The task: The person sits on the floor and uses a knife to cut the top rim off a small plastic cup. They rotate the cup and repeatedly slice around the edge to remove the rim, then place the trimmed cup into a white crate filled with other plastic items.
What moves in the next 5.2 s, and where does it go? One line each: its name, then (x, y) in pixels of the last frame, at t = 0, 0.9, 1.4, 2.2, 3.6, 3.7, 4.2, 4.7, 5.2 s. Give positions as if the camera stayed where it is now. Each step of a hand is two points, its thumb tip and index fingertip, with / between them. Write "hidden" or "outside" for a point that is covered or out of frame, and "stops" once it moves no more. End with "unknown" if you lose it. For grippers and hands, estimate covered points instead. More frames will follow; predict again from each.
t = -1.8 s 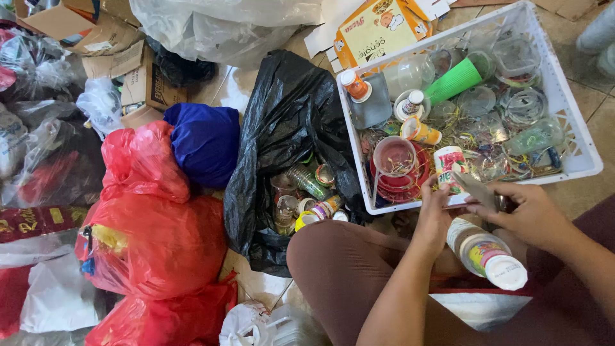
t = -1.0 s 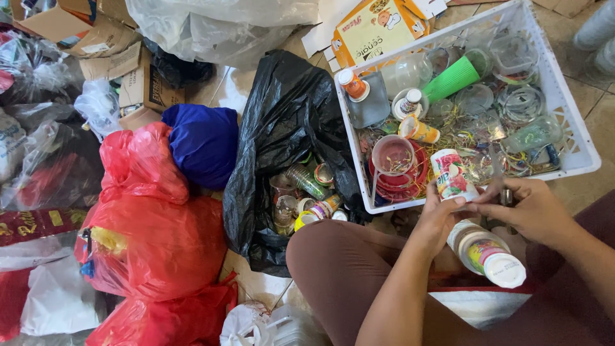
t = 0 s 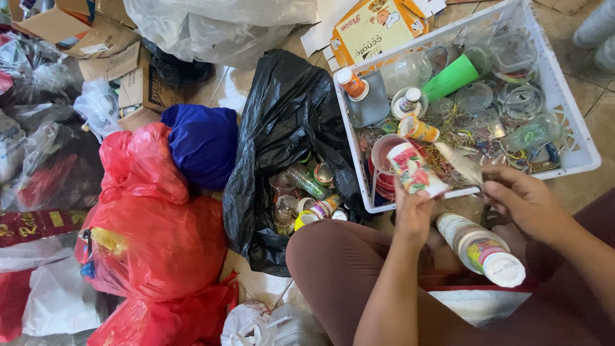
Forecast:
small white plastic cup with red fruit label: (416, 171) (384, 178) (382, 180) (427, 188) (423, 185) (423, 185) (418, 185) (428, 181) (442, 186)
steel kitchen knife with dark handle: (471, 173) (453, 193) (457, 195) (452, 188) (450, 187) (450, 187) (451, 190) (503, 190) (507, 181)
left hand: (423, 199)/(400, 168) (391, 197)/(359, 168) (388, 198)/(352, 169) (423, 206)/(396, 165) (420, 200)/(389, 169) (421, 199)/(387, 170) (415, 201)/(383, 171) (443, 196)/(394, 172) (460, 202)/(402, 178)
right hand: (491, 189)/(479, 173) (474, 204)/(460, 182) (478, 207)/(464, 188) (473, 196)/(470, 203) (471, 195)/(467, 195) (472, 194)/(468, 197) (475, 197)/(476, 197) (470, 195)/(475, 180) (484, 185)/(480, 177)

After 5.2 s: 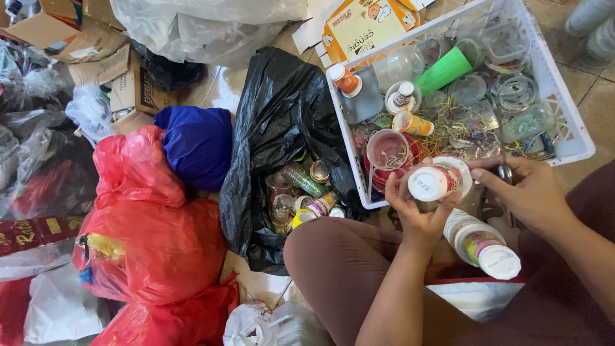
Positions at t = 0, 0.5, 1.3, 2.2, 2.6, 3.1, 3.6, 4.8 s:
small white plastic cup with red fruit label: (438, 181) (448, 184) (449, 184) (436, 177) (428, 170) (423, 170) (420, 167) (411, 163)
steel kitchen knife with dark handle: (504, 173) (487, 165) (493, 159) (505, 164) (509, 159) (507, 162) (499, 165) (453, 168)
left hand: (457, 196)/(397, 174) (460, 195)/(407, 177) (467, 198)/(409, 177) (444, 193)/(414, 184) (455, 198)/(411, 170) (454, 201)/(401, 164) (446, 194)/(391, 162) (433, 188)/(385, 164)
right hand: (480, 178)/(476, 169) (483, 183)/(488, 158) (482, 178)/(479, 156) (476, 183)/(474, 162) (472, 183)/(467, 171) (470, 189)/(464, 182) (465, 191)/(457, 182) (466, 185)/(457, 163)

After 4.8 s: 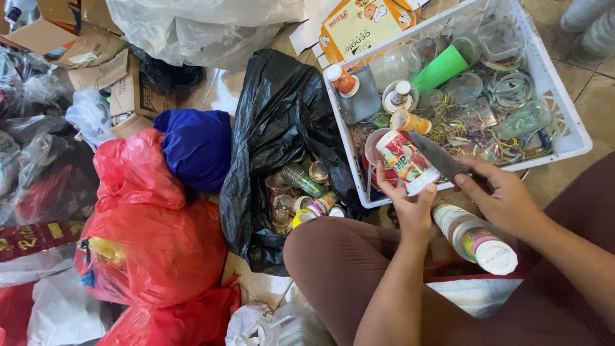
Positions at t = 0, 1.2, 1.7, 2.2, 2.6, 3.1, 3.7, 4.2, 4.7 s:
small white plastic cup with red fruit label: (407, 162) (404, 164) (394, 165) (376, 168) (375, 163) (379, 161) (420, 167) (414, 165) (380, 165)
steel kitchen knife with dark handle: (450, 167) (444, 166) (438, 175) (435, 178) (443, 173) (450, 172) (458, 161) (454, 162) (449, 174)
left hand: (429, 187)/(381, 164) (425, 187)/(390, 164) (408, 184)/(384, 165) (396, 179)/(369, 167) (391, 179)/(360, 168) (394, 178)/(380, 156) (439, 191)/(413, 158) (431, 186)/(410, 159) (399, 175)/(382, 161)
right hand: (462, 183)/(453, 162) (457, 183)/(448, 156) (456, 189)/(444, 165) (457, 192)/(442, 169) (464, 188)/(451, 167) (471, 181)/(457, 170) (480, 173)/(468, 174) (476, 176)/(470, 182) (472, 184)/(466, 177)

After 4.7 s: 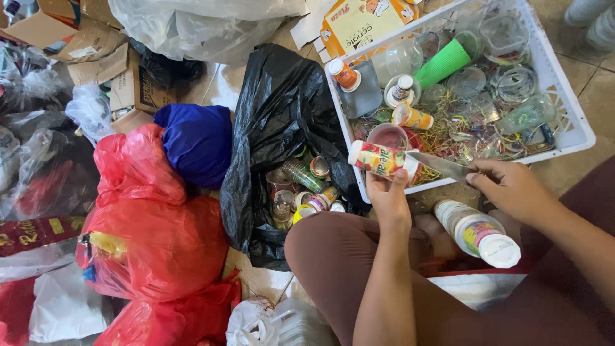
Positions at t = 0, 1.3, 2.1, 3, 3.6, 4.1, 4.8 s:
small white plastic cup with red fruit label: (382, 161) (426, 160) (387, 158) (397, 155) (413, 148) (406, 147) (413, 149)
steel kitchen knife with dark handle: (452, 170) (460, 157) (453, 171) (456, 163) (454, 167) (451, 165) (458, 159)
left hand: (401, 171)/(384, 157) (439, 186)/(395, 148) (404, 171)/(368, 159) (411, 180)/(382, 152) (406, 172)/(398, 148) (395, 172)/(391, 148) (408, 172)/(400, 151)

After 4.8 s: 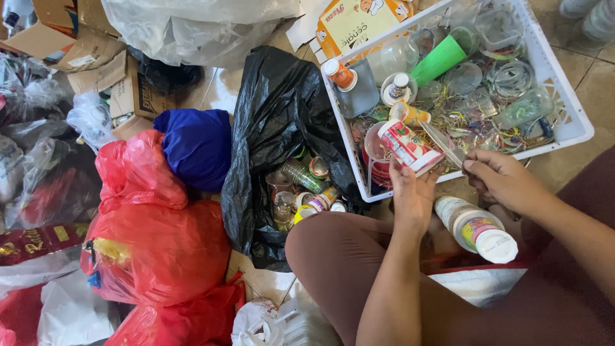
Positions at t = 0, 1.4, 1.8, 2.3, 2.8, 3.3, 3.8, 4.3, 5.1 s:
small white plastic cup with red fruit label: (410, 147) (406, 151) (400, 151) (371, 153) (378, 162) (392, 163) (420, 167) (416, 166) (394, 163)
steel kitchen knife with dark handle: (455, 156) (453, 160) (450, 161) (444, 171) (445, 169) (447, 167) (451, 157) (451, 159) (445, 168)
left hand: (405, 170)/(398, 149) (412, 175)/(382, 153) (406, 180)/(379, 157) (386, 174)/(352, 162) (415, 176)/(353, 163) (410, 182)/(378, 156) (440, 189)/(396, 157) (438, 187)/(391, 159) (414, 179)/(370, 161)
right hand: (469, 165)/(466, 173) (464, 168)/(463, 178) (463, 170)/(463, 182) (462, 180)/(457, 185) (463, 177)/(460, 181) (461, 175)/(461, 182) (467, 167)/(462, 175) (466, 170)/(461, 179) (462, 177)/(461, 187)

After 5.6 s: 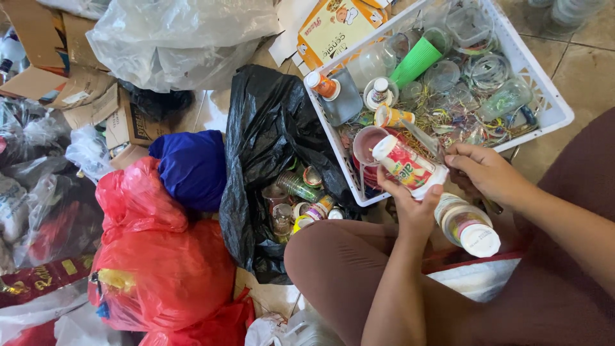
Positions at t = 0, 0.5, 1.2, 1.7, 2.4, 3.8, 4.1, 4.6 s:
small white plastic cup with red fruit label: (409, 167) (392, 166) (357, 168) (374, 162) (385, 159) (392, 164) (395, 163) (366, 160)
steel kitchen knife with dark handle: (435, 150) (430, 158) (422, 171) (425, 166) (424, 165) (425, 160) (431, 161) (451, 149)
left hand: (433, 187)/(384, 163) (413, 184)/(369, 165) (382, 176)/(343, 171) (392, 182)/(352, 159) (399, 183)/(359, 158) (408, 185)/(364, 162) (413, 187)/(365, 160) (384, 168)/(348, 164)
right hand: (452, 160)/(447, 166) (446, 166)/(436, 172) (442, 178)/(439, 181) (442, 173)/(441, 182) (442, 172)/(436, 180) (436, 168)/(434, 178) (441, 165)/(454, 185) (452, 158)/(469, 147)

